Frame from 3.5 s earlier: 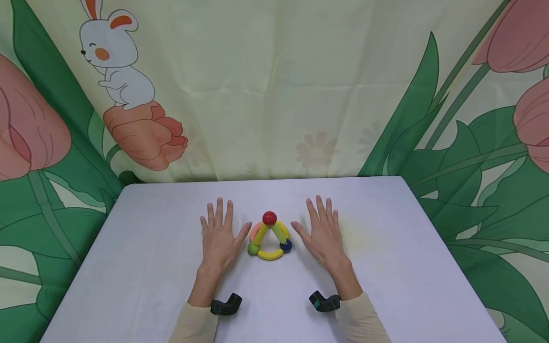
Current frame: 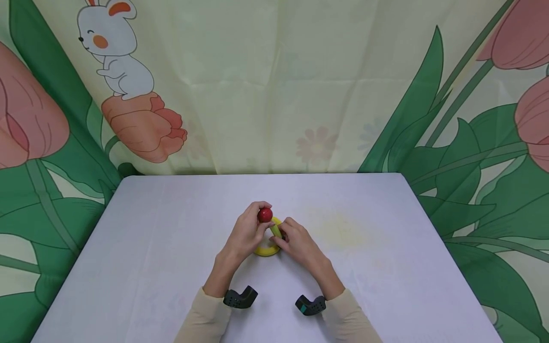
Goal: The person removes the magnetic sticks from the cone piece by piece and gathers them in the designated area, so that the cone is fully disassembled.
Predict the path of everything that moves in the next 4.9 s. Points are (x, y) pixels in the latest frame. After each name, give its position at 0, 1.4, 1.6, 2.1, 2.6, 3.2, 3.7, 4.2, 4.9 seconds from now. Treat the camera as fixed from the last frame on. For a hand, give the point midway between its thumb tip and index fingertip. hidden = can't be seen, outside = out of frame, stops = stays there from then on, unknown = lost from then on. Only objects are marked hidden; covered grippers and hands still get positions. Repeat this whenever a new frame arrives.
red magnetic ball: (265, 215) (260, 217) outside outside outside outside outside outside outside
left hand: (274, 217) (269, 215) (263, 210) (256, 209) (251, 225) (250, 237) (271, 255) (263, 249) (257, 244)
right hand: (277, 239) (277, 239) (276, 239) (283, 243) (313, 339) (333, 295) (310, 312) outside outside

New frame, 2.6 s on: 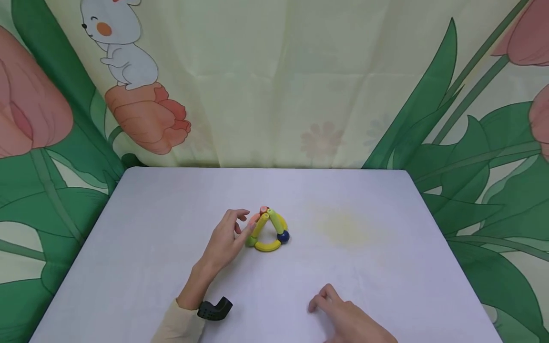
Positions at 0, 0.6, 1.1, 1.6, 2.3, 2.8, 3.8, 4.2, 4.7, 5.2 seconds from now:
red magnetic ball: outside outside outside outside outside (292, 301) (259, 242) (237, 214) (228, 201) (225, 201)
left hand: (255, 220) (254, 232) (274, 250) (266, 244) (260, 239) (268, 245) (268, 240) (243, 214) (234, 199) (229, 200)
right hand: (315, 333) (335, 291) (312, 307) outside outside (292, 305) (271, 245) (277, 233) stops

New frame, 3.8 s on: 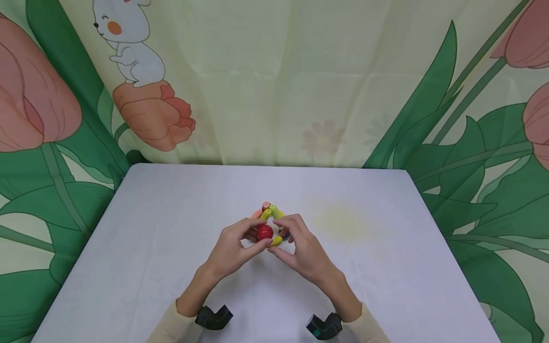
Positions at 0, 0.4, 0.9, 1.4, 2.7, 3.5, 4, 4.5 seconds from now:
red magnetic ball: (265, 232) (243, 208) (233, 196) (229, 197) (229, 200) (229, 200) (227, 210) (225, 213)
left hand: (271, 234) (247, 209) (237, 196) (232, 196) (228, 198) (261, 218) (239, 212) (229, 211)
right hand: (274, 239) (279, 228) stops

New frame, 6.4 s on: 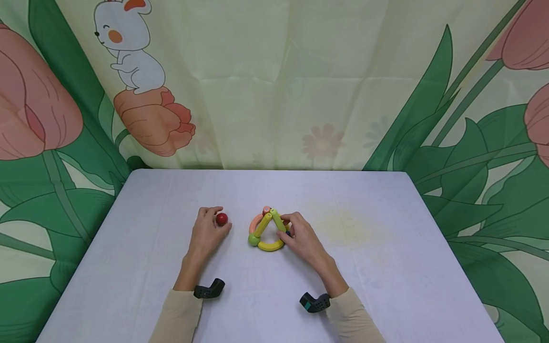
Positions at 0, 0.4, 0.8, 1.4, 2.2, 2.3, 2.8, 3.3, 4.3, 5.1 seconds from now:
light green straight magnetic stick: (279, 222) (279, 222) (279, 222) (278, 223) (290, 235) (293, 237) (302, 247) (302, 253) (305, 257) (305, 257)
yellow straight magnetic stick: (262, 225) (262, 225) (262, 225) (263, 225) (244, 237) (241, 239) (236, 251) (237, 254) stops
pink straight magnetic stick: (267, 210) (267, 210) (267, 210) (267, 210) (267, 210) (267, 210) (267, 210) (267, 210) (267, 210) (268, 236)
left hand: (228, 216) (239, 213) (263, 224) (268, 228) (252, 239) (250, 241) (241, 252) stops
right hand: (282, 227) (282, 227) (282, 229) (278, 227) (290, 238) (292, 240) (302, 249) (304, 254) (285, 218) (271, 229)

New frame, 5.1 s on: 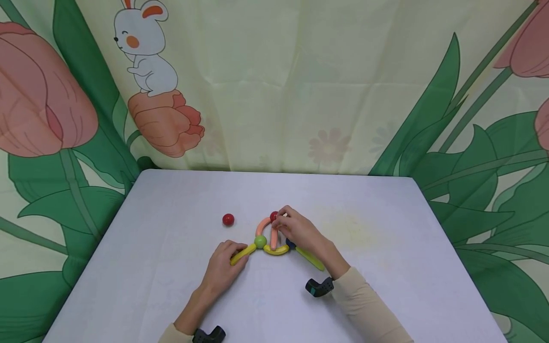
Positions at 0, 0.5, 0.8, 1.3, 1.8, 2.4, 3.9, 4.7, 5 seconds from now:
left hand: (250, 253) (251, 253) (250, 253) (259, 243) (277, 238) (293, 241) (298, 243) stops
right hand: (277, 230) (277, 234) (278, 233) (287, 236) (294, 244) (299, 247) (300, 250) (302, 248) (305, 249)

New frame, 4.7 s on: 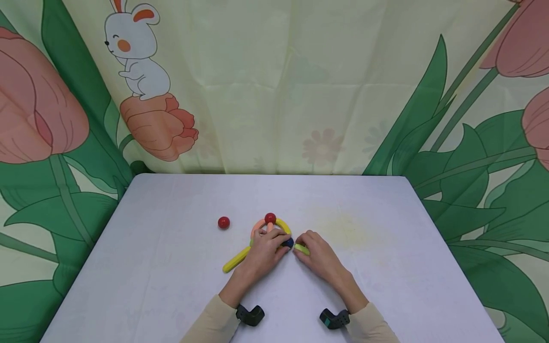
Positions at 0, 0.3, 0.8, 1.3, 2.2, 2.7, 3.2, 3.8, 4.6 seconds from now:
light green straight magnetic stick: (303, 250) (305, 251) (305, 253) (316, 233) (323, 207) (324, 201) (325, 199) (329, 201) (329, 201)
right hand: (298, 249) (301, 250) (305, 253) (316, 234) (326, 208) (329, 201) (330, 199) (327, 198) (308, 209)

